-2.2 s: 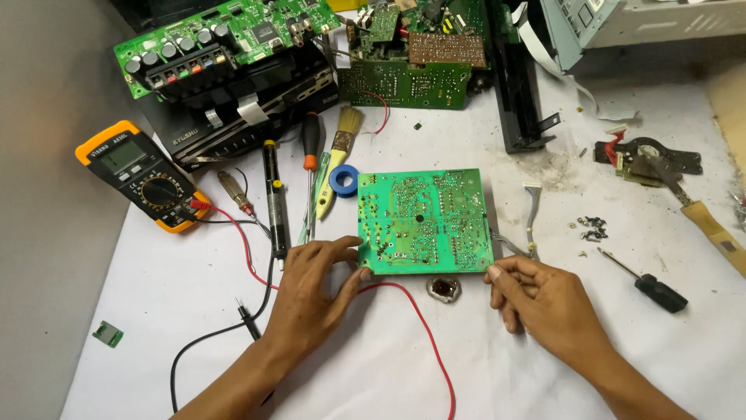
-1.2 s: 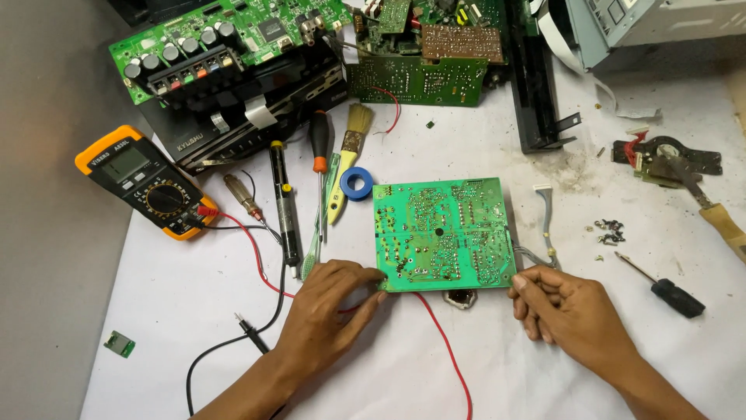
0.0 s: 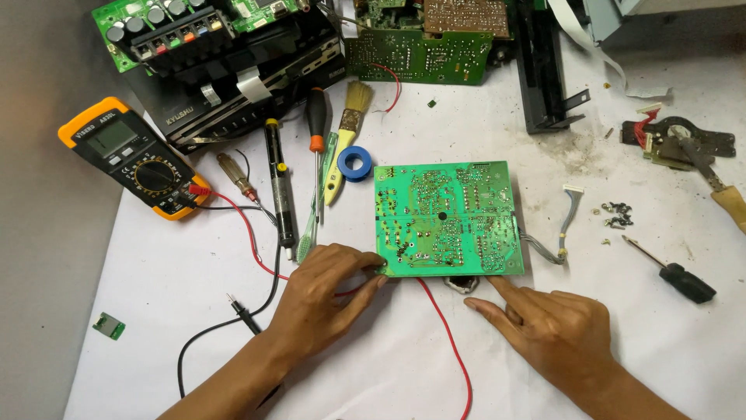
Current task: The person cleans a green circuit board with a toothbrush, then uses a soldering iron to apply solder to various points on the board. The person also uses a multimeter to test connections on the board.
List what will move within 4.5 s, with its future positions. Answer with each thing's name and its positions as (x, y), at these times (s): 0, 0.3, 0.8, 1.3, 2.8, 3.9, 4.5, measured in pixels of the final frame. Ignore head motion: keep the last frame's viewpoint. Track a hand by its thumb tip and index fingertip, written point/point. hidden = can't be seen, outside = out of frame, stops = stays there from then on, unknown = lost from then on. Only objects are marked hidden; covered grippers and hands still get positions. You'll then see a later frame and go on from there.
small round flux tin: (462, 282) (463, 284) (478, 301) stops
wooden-handled soldering iron: (723, 195) (723, 195) (723, 195) (722, 199) (699, 259) hidden outside
green toothbrush: (318, 198) (318, 198) (318, 198) (318, 198) (318, 198) (322, 195) (265, 240)
left hand: (382, 280)/(379, 266) (382, 280)/(381, 265) (383, 276)/(382, 259) (405, 275)/(409, 262) outside/(744, 316) (311, 233)/(302, 217) (241, 237)/(277, 246)
right hand: (473, 295)/(492, 280) (465, 293)/(486, 279) (484, 321)/(495, 286) (734, 216)/(740, 224) (740, 381)/(680, 372) unknown

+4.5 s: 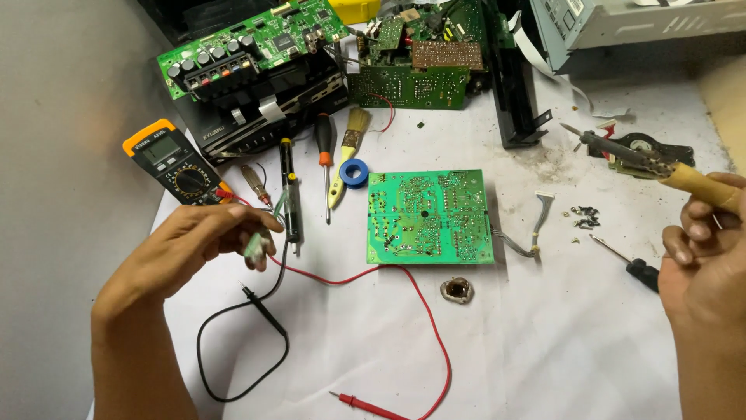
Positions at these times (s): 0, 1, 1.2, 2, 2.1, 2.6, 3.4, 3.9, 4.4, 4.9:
wooden-handled soldering iron: (678, 176) (646, 195) (638, 201) (658, 200) (644, 196) (623, 195) (598, 202) (591, 209) (610, 206) (626, 196)
green toothbrush: (270, 219) (463, 162) (470, 167) (473, 168) (482, 165) (478, 173) (449, 161) (466, 169) (446, 159) (460, 160)
left hand: (252, 218)/(281, 230) (389, 202)/(457, 145) (395, 215)/(465, 150) (405, 221)/(469, 159) (409, 221)/(477, 157) (411, 231)/(470, 163) (405, 207)/(446, 152) (409, 211)/(456, 155) (397, 202)/(441, 145) (400, 210)/(453, 145)
right hand: (731, 192)/(717, 186) (695, 193)/(689, 214) (685, 195)/(682, 222) (709, 196)/(705, 221) (694, 195)/(693, 218) (663, 208)/(665, 201) (620, 222)/(615, 225) (607, 234)/(605, 237) (637, 224)/(632, 234) (651, 224)/(664, 214)

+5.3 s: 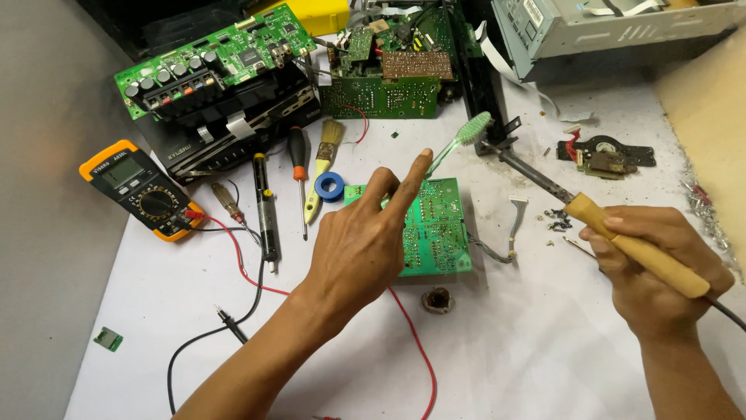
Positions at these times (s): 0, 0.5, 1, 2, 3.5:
wooden-handled soldering iron: (580, 208) (572, 214) (617, 198) (599, 203) (652, 175)
green toothbrush: (430, 170) (434, 180) (424, 174) (444, 178) (286, 221)
left hand: (382, 219)/(425, 154) (375, 221)/(423, 165) (372, 217)/(421, 159) (380, 226)/(435, 165) (327, 291)/(335, 290)
right hand: (595, 230)/(612, 223) (586, 236)/(604, 233) (661, 201)/(656, 213) (644, 199)/(634, 211) (683, 183)/(661, 177)

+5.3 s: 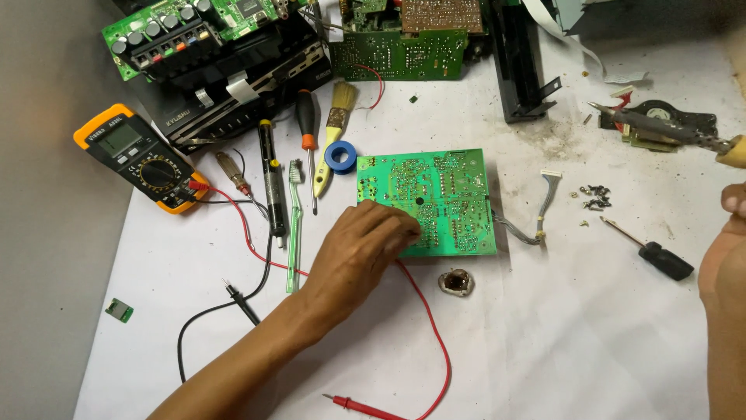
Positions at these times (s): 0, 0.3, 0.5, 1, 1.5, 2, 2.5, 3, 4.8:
wooden-handled soldering iron: hidden hidden hidden hidden (646, 169) (613, 199) (620, 202) (604, 203) (621, 226)
left hand: (411, 233)/(415, 231) (368, 211)/(364, 205) (355, 203)/(346, 203) (323, 202)/(342, 196) (350, 183)/(349, 179) (332, 197)/(344, 195) (351, 202)/(352, 196) (363, 209)/(364, 208) (160, 174)/(156, 180)

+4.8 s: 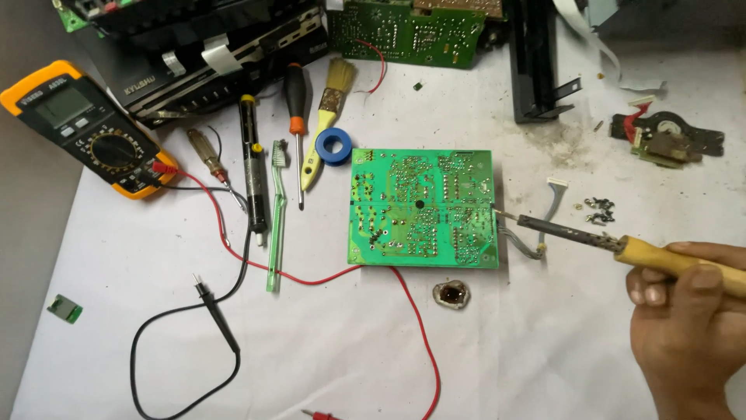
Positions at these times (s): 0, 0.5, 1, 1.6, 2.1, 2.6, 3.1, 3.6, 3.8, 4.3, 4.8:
wooden-handled soldering iron: (632, 251) (605, 256) (605, 259) (567, 272) (552, 277) (546, 280) (544, 279) (540, 280) stops
right hand: (705, 260)/(678, 255) (671, 267)/(653, 261) (677, 276)/(654, 265) (615, 287)/(618, 273) (600, 290)/(597, 281) (586, 280)/(592, 285) (581, 281)/(584, 287) (577, 280)/(580, 288) (575, 280)/(573, 287) (579, 286)/(582, 287) (580, 292)/(580, 291)

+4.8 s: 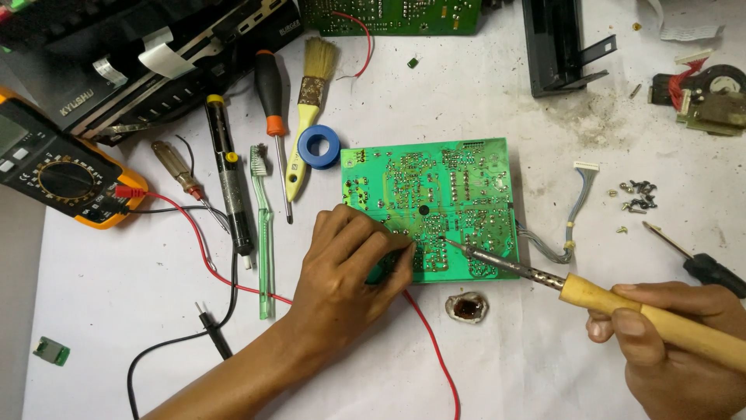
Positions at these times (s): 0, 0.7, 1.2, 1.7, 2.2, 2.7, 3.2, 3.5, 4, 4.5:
right hand: (626, 303)/(624, 298) (639, 297)/(632, 337) (633, 300)/(632, 310) (627, 299)/(626, 289) (634, 298)/(621, 337) (630, 299)/(621, 320) (622, 306)/(620, 304) (620, 307)/(619, 303) (638, 300)/(633, 318) (628, 303)/(628, 298)

